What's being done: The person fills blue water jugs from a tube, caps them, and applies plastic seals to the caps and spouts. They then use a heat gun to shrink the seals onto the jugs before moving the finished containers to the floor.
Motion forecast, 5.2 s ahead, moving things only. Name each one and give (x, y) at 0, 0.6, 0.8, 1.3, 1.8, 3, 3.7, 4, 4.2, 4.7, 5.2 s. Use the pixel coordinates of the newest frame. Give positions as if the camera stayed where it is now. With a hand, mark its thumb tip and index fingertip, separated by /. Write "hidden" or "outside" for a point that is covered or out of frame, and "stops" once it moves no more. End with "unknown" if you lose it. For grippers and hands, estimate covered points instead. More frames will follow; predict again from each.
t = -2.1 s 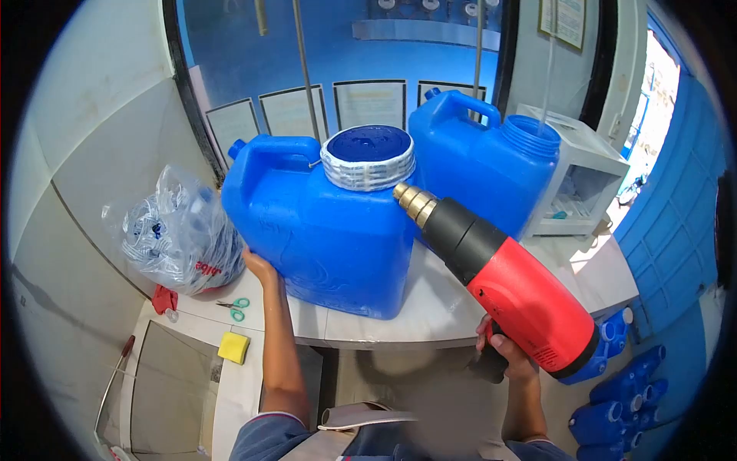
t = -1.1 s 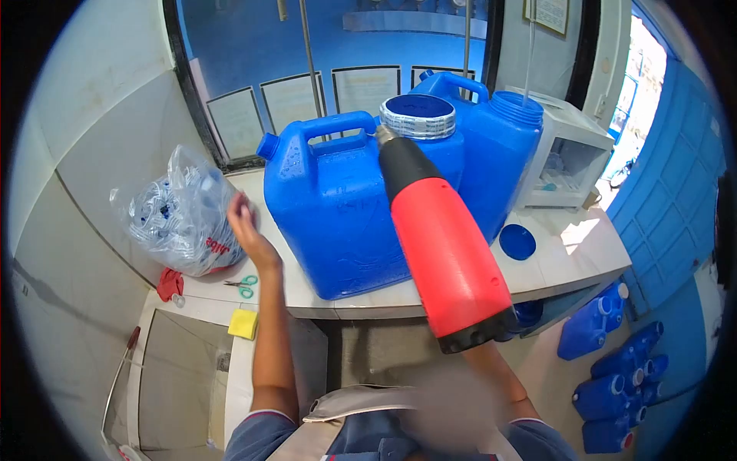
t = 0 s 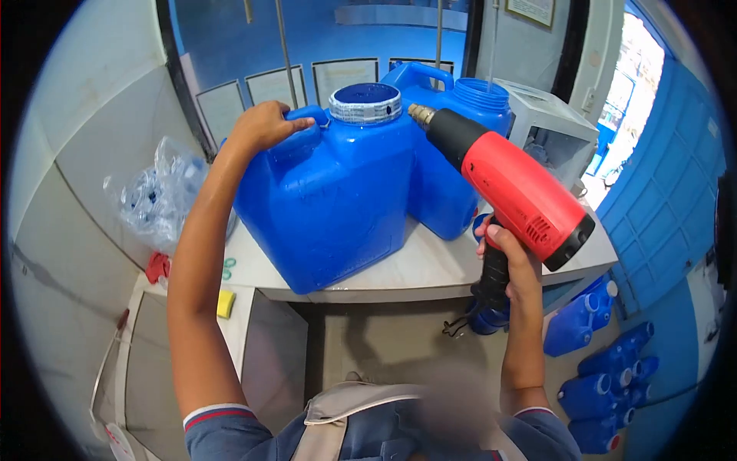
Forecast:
red and black heat gun: (510, 190) (494, 141) (522, 157) (438, 68) (391, 22) (630, 171) (543, 99) stops
blue jug with sealed blue cap: (328, 196) (344, 203) (330, 223) (321, 204) (339, 193) (374, 183) stops
left hand: (314, 123)/(287, 120) (335, 116)/(302, 117) (312, 204)/(288, 177) (351, 261)/(312, 253) (393, 239)/(368, 235) (463, 282)/(474, 266) (543, 218)/(549, 208) (546, 204)/(552, 196) (544, 202)/(550, 194) (545, 192)/(545, 187) (570, 170)/(566, 172)
right hand: (492, 229)/(490, 219) (480, 188)/(473, 181) (515, 208)/(504, 196) (458, 108)/(455, 115) (401, 49)/(408, 58) (628, 202)/(625, 198) (563, 107)/(562, 99) (555, 151)/(552, 151) (543, 152)/(541, 151) (548, 143)/(547, 144) (572, 171)/(570, 171)

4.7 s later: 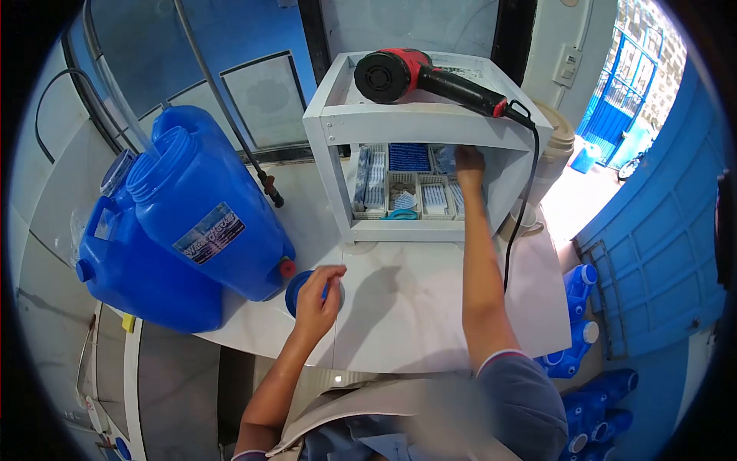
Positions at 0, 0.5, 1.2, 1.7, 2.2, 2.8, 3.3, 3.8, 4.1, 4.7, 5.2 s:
red and black heat gun: (405, 74) (405, 74) (408, 72) (458, 42) (291, 407) (135, 343) (107, 337) (115, 343) (128, 323) (339, 244) (394, 65)
small printed plastic seal: hidden (374, 245) (179, 283) (79, 284) (82, 269) stops
left hand: (338, 279)/(343, 269) (375, 253)/(373, 252) (161, 305)/(168, 296) (65, 290)/(71, 283) (80, 280)/(68, 268) (88, 296)/(61, 284) (89, 305)/(61, 288) (89, 317)/(62, 300) (79, 313)/(61, 290) (72, 289)/(58, 267) (85, 310)/(75, 294)
right hand: (457, 148)/(459, 148) (383, 253)/(386, 250) (438, 88)/(442, 73) (464, 89)/(473, 88) outside/(276, 411) (140, 401)/(141, 379) (112, 390)/(116, 369) (123, 395)/(126, 374) (132, 380)/(133, 350) (324, 365)/(342, 316) (414, 86)/(426, 69)

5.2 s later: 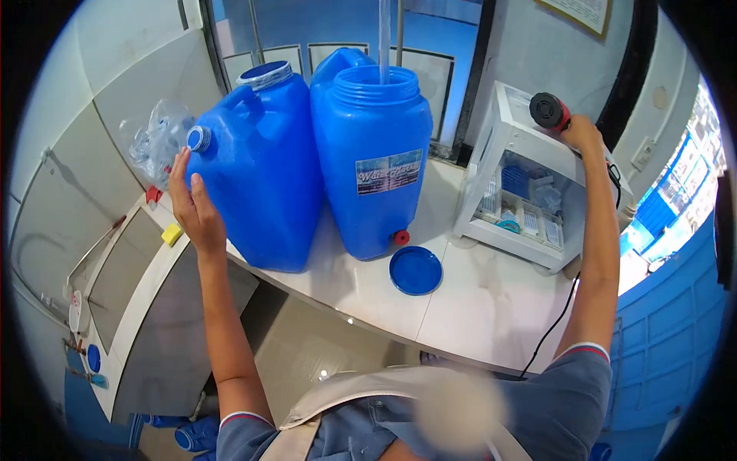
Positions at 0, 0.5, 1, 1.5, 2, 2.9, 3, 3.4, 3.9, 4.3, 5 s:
red and black heat gun: (553, 113) (554, 122) (554, 122) (554, 122) (554, 122) (545, 117) (545, 117) (610, 117) (532, 255) (482, 272) (475, 258)
small printed plastic seal: hidden hidden hidden (457, 248) (403, 270) (407, 234) (405, 235) stops
left hand: (195, 175)/(188, 150) (351, 257)/(367, 243) (454, 261)/(460, 253) (455, 246)/(453, 248) (397, 270)/(392, 277) (415, 244)/(417, 240) (415, 248)/(419, 242) (416, 256)/(417, 245) (405, 246)/(399, 238) (405, 251)/(407, 242) (404, 254)/(401, 236)
right hand: (566, 134)/(573, 125) (532, 210)/(531, 205) (536, 219)/(538, 216) (473, 248)/(466, 244) (415, 272)/(417, 279) (559, 137)/(561, 128) (560, 136)/(563, 126) (604, 137)/(601, 145) (525, 293)/(515, 289) (475, 305)/(473, 299) (470, 288)/(467, 285)

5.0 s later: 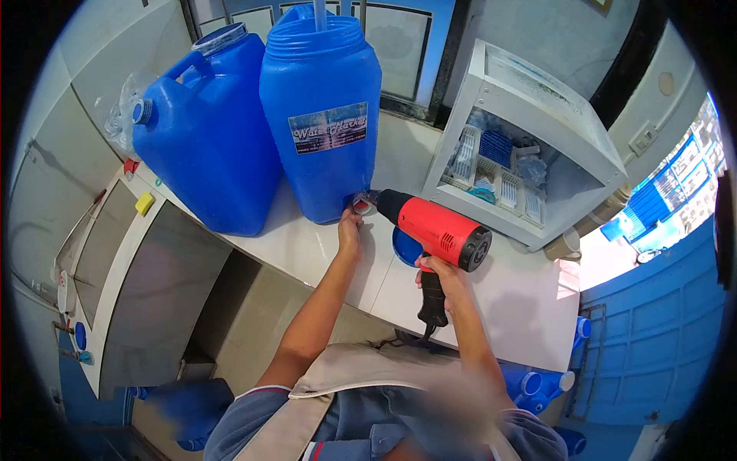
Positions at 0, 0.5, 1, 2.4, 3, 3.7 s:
red and black heat gun: (433, 228) (429, 239) (597, 139) (540, 83) stops
blue jug with sealed blue cap: (210, 138) (210, 138) (210, 138) (201, 145) (214, 190) (199, 361)
small printed plastic seal: (143, 112) (143, 112) (143, 112) (163, 102) (208, 214) (192, 452)
left hand: (361, 218)/(361, 199) (359, 223)/(355, 202) (296, 253)/(301, 239) (188, 225)/(199, 225) (209, 226)/(225, 230) (209, 301)/(228, 317)
right hand: (424, 261)/(423, 257) (424, 270)/(421, 267) (574, 188)/(575, 183) (173, 78)/(183, 79) (113, 165)/(131, 160) (142, 397)/(152, 400)

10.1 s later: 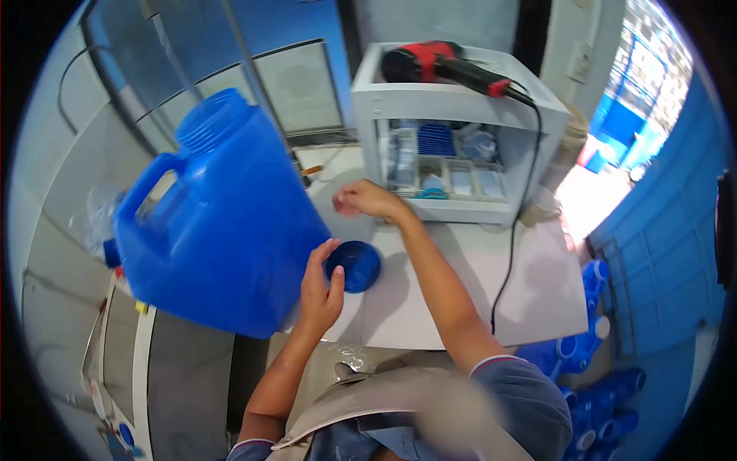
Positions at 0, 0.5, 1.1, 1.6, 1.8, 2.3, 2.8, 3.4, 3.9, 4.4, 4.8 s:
red and black heat gun: (428, 63) (428, 63) (428, 63) (428, 63) (428, 63) (428, 63) (428, 63) (428, 63) (417, 62) (466, 14) (462, 199)
small printed plastic seal: hidden hidden hidden (413, 192) (410, 201) (370, 271) (354, 286) (339, 250) (89, 278) (104, 263) (102, 260)
left hand: (338, 270)/(332, 242) (382, 252)/(388, 239) (374, 249)/(379, 238) (415, 203)/(412, 202) (407, 209)/(403, 216) (395, 235)/(405, 238) (375, 244)/(382, 243) (330, 251)/(326, 251) (87, 283)/(91, 280) (101, 265)/(102, 260) (110, 264)/(91, 244)
right hand: (345, 196)/(342, 195) (474, 152)/(476, 145) (481, 155)/(482, 150) (425, 206)/(422, 204) (423, 210)/(416, 204) (395, 216)/(385, 217) (373, 274)/(361, 268) (361, 246)/(361, 246) (452, 73)/(450, 67) (473, 50)/(479, 52) (473, 352)/(440, 237)

